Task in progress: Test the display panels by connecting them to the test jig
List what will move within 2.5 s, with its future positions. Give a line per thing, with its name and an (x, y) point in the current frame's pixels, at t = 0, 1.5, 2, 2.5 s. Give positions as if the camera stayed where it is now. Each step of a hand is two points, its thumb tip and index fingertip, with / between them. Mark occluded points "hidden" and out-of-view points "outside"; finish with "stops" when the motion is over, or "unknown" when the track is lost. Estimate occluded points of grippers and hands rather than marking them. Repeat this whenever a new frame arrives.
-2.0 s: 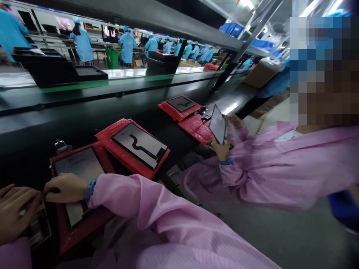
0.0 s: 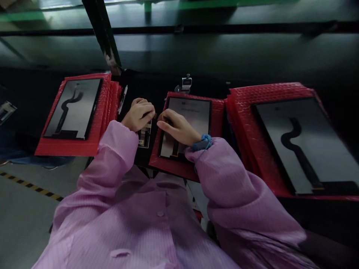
left hand: (154, 112)/(150, 119) (157, 114)/(156, 119) (166, 122)/(164, 128) (164, 123)/(164, 128)

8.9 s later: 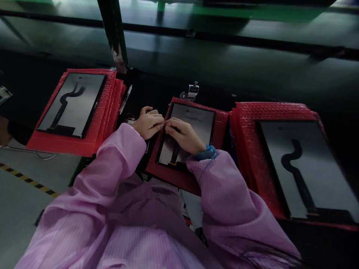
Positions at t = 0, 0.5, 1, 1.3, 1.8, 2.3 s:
black flex ribbon cable of a display panel: (176, 149) (176, 149) (176, 149) (176, 150) (177, 141) (176, 140)
left hand: (161, 126)/(160, 130) (163, 127)/(161, 130) (164, 126)/(162, 128) (163, 128)/(160, 129) (141, 146)/(142, 137) (146, 149)/(148, 140)
right hand: (165, 128)/(167, 134) (165, 128)/(168, 134) (166, 127)/(168, 133) (164, 128)/(167, 134) (178, 114)/(169, 123) (175, 115)/(171, 123)

